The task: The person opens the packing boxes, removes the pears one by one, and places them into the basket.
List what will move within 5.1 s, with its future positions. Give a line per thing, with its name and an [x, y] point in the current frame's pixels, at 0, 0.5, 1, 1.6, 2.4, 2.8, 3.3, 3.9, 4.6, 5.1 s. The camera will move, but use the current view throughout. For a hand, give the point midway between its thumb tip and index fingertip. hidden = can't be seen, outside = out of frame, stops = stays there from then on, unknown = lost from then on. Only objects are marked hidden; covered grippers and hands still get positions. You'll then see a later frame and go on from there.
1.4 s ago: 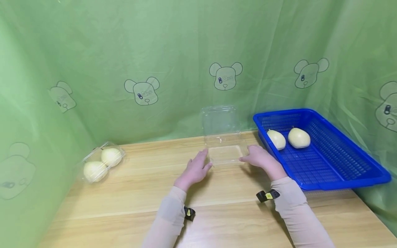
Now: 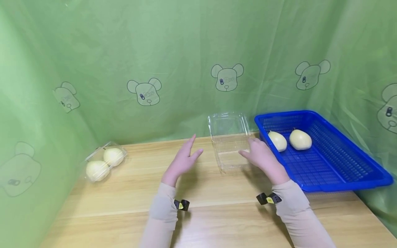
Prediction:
clear clamshell box with two pears: [105, 163] [105, 163] [105, 163] [105, 163] [105, 163] [105, 163] [105, 161] [109, 161] [121, 159] [130, 158]
left hand: [208, 140] [183, 132] [152, 130] [120, 138] [94, 161] [91, 169] [95, 171] [99, 170] [111, 165] [120, 161]
right hand: [252, 144] [241, 137] [217, 137] [190, 143] [163, 151] [160, 155] [159, 158] [157, 160] [158, 160] [162, 158]

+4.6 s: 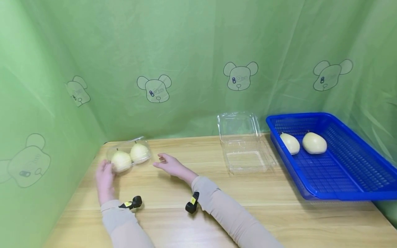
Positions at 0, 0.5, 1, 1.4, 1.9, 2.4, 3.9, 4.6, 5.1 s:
clear clamshell box with two pears: [130, 156] [138, 155] [146, 154] [153, 155] [163, 155] [173, 155] [180, 158] stops
left hand: [119, 161] [128, 157] [136, 156] [144, 153] [154, 152] [164, 151] [169, 154] [170, 152] [171, 152]
right hand: [166, 158] [170, 156] [175, 157] [183, 159] [194, 160] [205, 161] [212, 163] [214, 161] [214, 144]

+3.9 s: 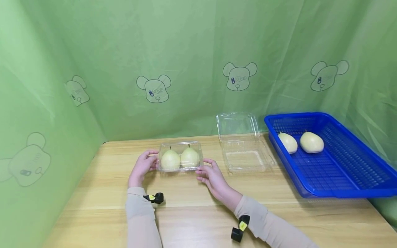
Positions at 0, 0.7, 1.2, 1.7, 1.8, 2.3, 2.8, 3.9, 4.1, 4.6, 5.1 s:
left hand: [168, 154] [170, 151] [171, 151] [169, 149] [169, 148] [170, 148] [170, 148] [167, 147] [168, 143] [188, 153] [211, 178]
right hand: [211, 163] [213, 160] [213, 144] [213, 145] [213, 146] [213, 146] [213, 147] [210, 149] stops

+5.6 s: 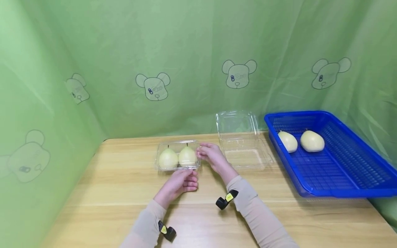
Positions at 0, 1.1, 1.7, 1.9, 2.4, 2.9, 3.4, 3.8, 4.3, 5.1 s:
left hand: [205, 172] [203, 170] [199, 169] stops

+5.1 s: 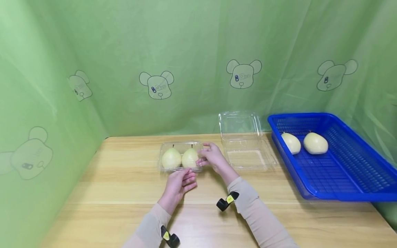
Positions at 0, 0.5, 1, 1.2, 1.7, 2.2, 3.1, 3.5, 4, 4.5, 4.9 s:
left hand: [201, 168] [198, 167] [191, 168] [186, 168] [177, 167] [176, 167] [176, 166] [177, 166] [178, 165] [179, 166] [180, 168]
right hand: [210, 147] [211, 146] [212, 146] [213, 146] [213, 147] [207, 150] [201, 151] [201, 151] [200, 151] [199, 148] [202, 143]

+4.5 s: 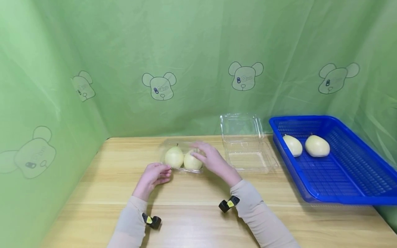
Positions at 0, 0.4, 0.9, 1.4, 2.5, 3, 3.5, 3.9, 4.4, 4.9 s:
left hand: [180, 167] [181, 169] [180, 170] [174, 168] [171, 157] stops
right hand: [201, 149] [204, 145] [204, 144] [203, 146] [205, 141] [208, 139] stops

